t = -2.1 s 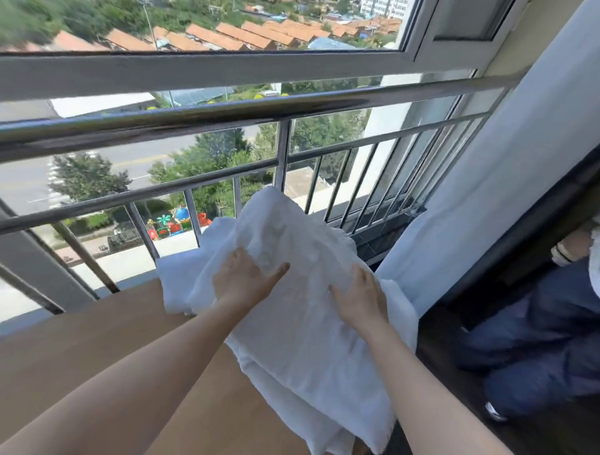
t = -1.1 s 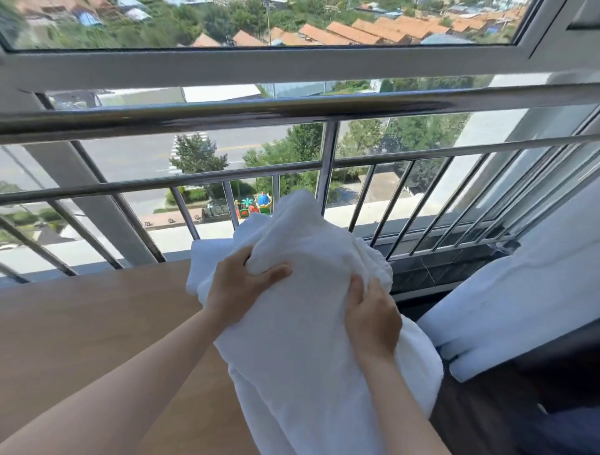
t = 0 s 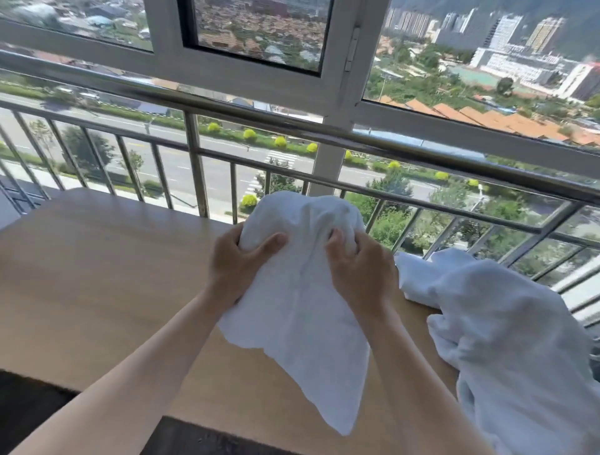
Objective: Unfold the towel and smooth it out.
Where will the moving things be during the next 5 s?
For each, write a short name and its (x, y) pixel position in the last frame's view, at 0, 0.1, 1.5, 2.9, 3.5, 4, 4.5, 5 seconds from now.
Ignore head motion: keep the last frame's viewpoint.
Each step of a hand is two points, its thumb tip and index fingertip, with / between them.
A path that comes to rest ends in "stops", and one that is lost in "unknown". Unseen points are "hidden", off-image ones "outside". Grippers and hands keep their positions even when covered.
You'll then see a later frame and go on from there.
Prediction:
white hotel towel: (302, 291) (271, 285) (170, 296) (109, 281) (88, 276) (95, 282) (108, 288) (132, 304)
left hand: (283, 235)/(267, 241) (250, 232)/(235, 241) (137, 253)/(140, 259) (76, 242)/(93, 252) (64, 229)/(80, 225) (77, 228)/(85, 213) (58, 252)/(57, 245) (84, 323)/(103, 298)
right hand: (337, 232)/(350, 260) (302, 228)/(317, 255) (124, 269)/(157, 257) (46, 310)/(51, 336) (26, 300)/(33, 305) (12, 300)/(21, 313) (73, 315)/(83, 332) (124, 353)/(135, 367)

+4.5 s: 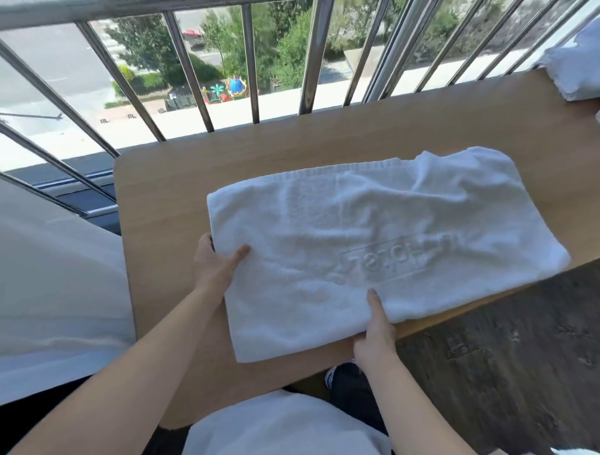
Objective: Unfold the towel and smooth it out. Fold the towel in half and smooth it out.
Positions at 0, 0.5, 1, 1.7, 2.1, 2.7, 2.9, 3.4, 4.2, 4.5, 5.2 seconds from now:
white hotel towel: (375, 246) (388, 246) (386, 247) (435, 216) (451, 209) (453, 210) (470, 200) (469, 198) (412, 218) stops
left hand: (249, 245)/(226, 239) (366, 287)/(351, 258) (474, 262)/(447, 227) (528, 199)/(490, 175) (553, 185)/(516, 183) (531, 189)/(529, 186) (549, 189)/(547, 187) (526, 170)/(493, 155) (456, 189)/(437, 168) (459, 187)/(438, 169) (461, 186)/(449, 165)
right hand: (364, 288)/(366, 294) (437, 285)/(430, 288) (502, 255)/(489, 257) (553, 192)/(528, 199) (515, 155)/(498, 167) (494, 134)/(481, 129) (507, 134)/(508, 119) (523, 133)/(517, 114) (464, 164)/(450, 149) (440, 143)/(432, 135) (466, 149)/(460, 130)

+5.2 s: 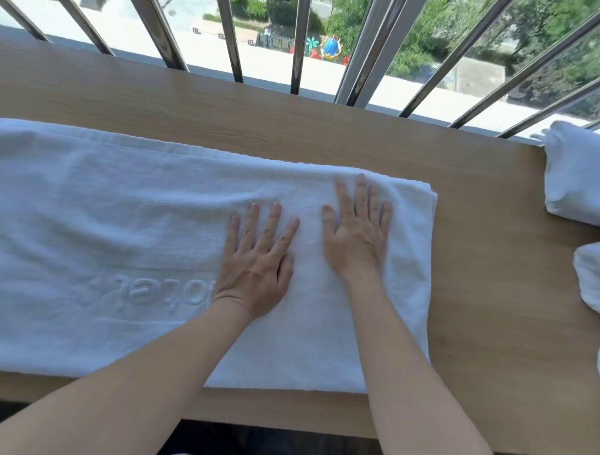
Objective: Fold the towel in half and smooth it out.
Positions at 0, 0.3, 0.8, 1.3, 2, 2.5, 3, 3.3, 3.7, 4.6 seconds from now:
left hand: (286, 254)/(291, 218) (286, 255)/(289, 216) (288, 257)/(288, 217) (273, 332)/(263, 285) (263, 336)/(253, 291) (118, 299)/(122, 254) (116, 222)/(137, 190) (124, 169)/(136, 134) (54, 205)/(55, 164) (55, 194)/(39, 154)
right hand: (331, 208)/(344, 178) (401, 199)/(421, 185) (411, 303)/(438, 285) (387, 339)/(410, 308) (324, 330)/(341, 296) (149, 268)/(170, 231) (139, 251)/(165, 216) stops

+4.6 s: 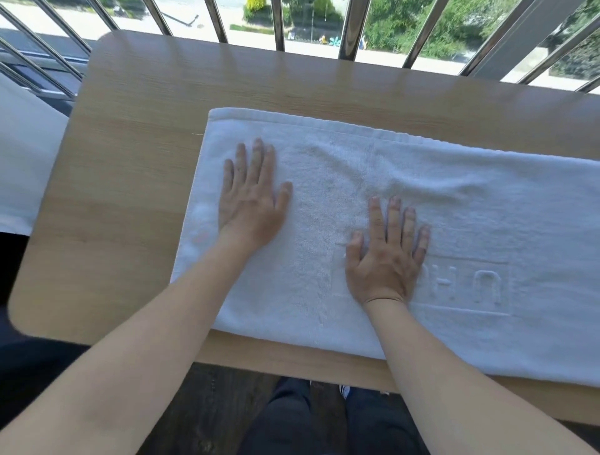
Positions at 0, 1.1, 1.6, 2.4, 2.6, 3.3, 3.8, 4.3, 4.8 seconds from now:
white hotel towel: (398, 249) (398, 249) (398, 249) (398, 249) (398, 249) (398, 249) (398, 249) (398, 249) (435, 232)
left hand: (284, 182)/(263, 146) (370, 183)/(395, 169) (417, 183)/(446, 184) (443, 175)/(475, 169) (398, 155)/(426, 141) (320, 279)/(311, 236) (405, 282)/(395, 236) outside outside
right hand: (362, 232)/(381, 200) (362, 235)/(382, 201) (360, 234)/(382, 200) (359, 235)/(381, 201) (358, 234)/(380, 201) (362, 235)/(380, 201) (476, 277)/(488, 244) outside outside

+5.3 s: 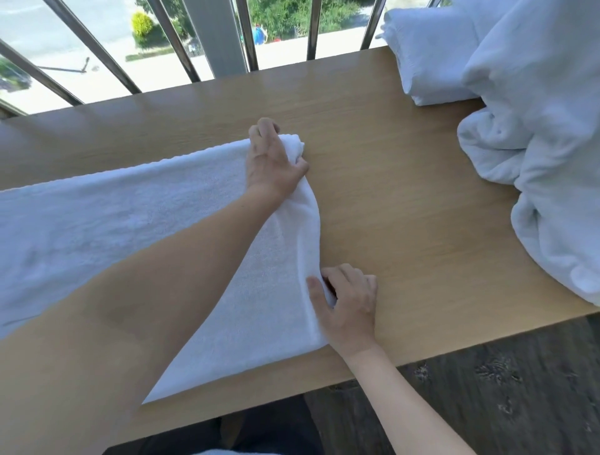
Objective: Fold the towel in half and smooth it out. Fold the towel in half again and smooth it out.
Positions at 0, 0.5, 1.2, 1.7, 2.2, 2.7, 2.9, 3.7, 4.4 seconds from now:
white hotel towel: (84, 277) (64, 280) (34, 290) (14, 303) (30, 302) outside outside outside outside
left hand: (299, 155)/(277, 136) (319, 166)/(278, 136) (298, 158)/(269, 150) (258, 160)/(251, 156) (140, 155)/(128, 166) outside outside outside outside
right hand: (315, 274)/(318, 285) (267, 279)/(283, 291) (237, 283)/(254, 292) (212, 286)/(234, 295) (100, 320)/(121, 320) outside outside outside outside

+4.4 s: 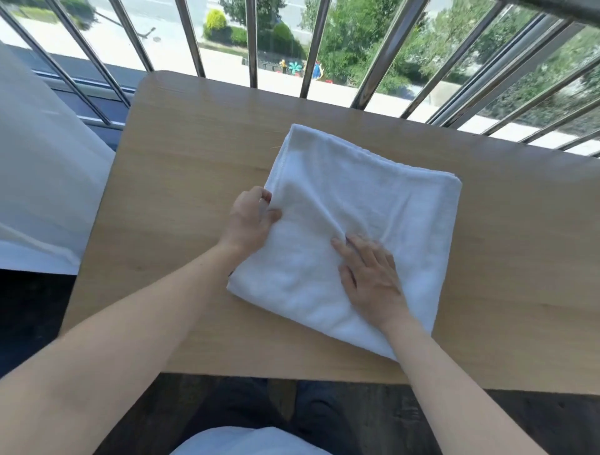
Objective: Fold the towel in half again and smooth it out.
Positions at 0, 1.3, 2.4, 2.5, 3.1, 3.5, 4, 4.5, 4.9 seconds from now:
white hotel towel: (347, 239) (387, 233) (397, 217) stops
left hand: (277, 210)/(270, 202) (372, 252)/(363, 216) (378, 234)/(373, 199) (378, 235)/(373, 200) (375, 232)/(379, 206) (376, 164)/(376, 137) (381, 180)/(375, 150) (368, 277)/(365, 242) (369, 286)/(365, 250)
right hand: (345, 263)/(339, 240) (395, 228)/(394, 200) (402, 188)/(408, 163) (404, 224)/(409, 197) (386, 239)/(402, 213) (381, 235)/(401, 209) (382, 234)/(403, 207) (395, 238)/(405, 213) (405, 285)/(418, 256)

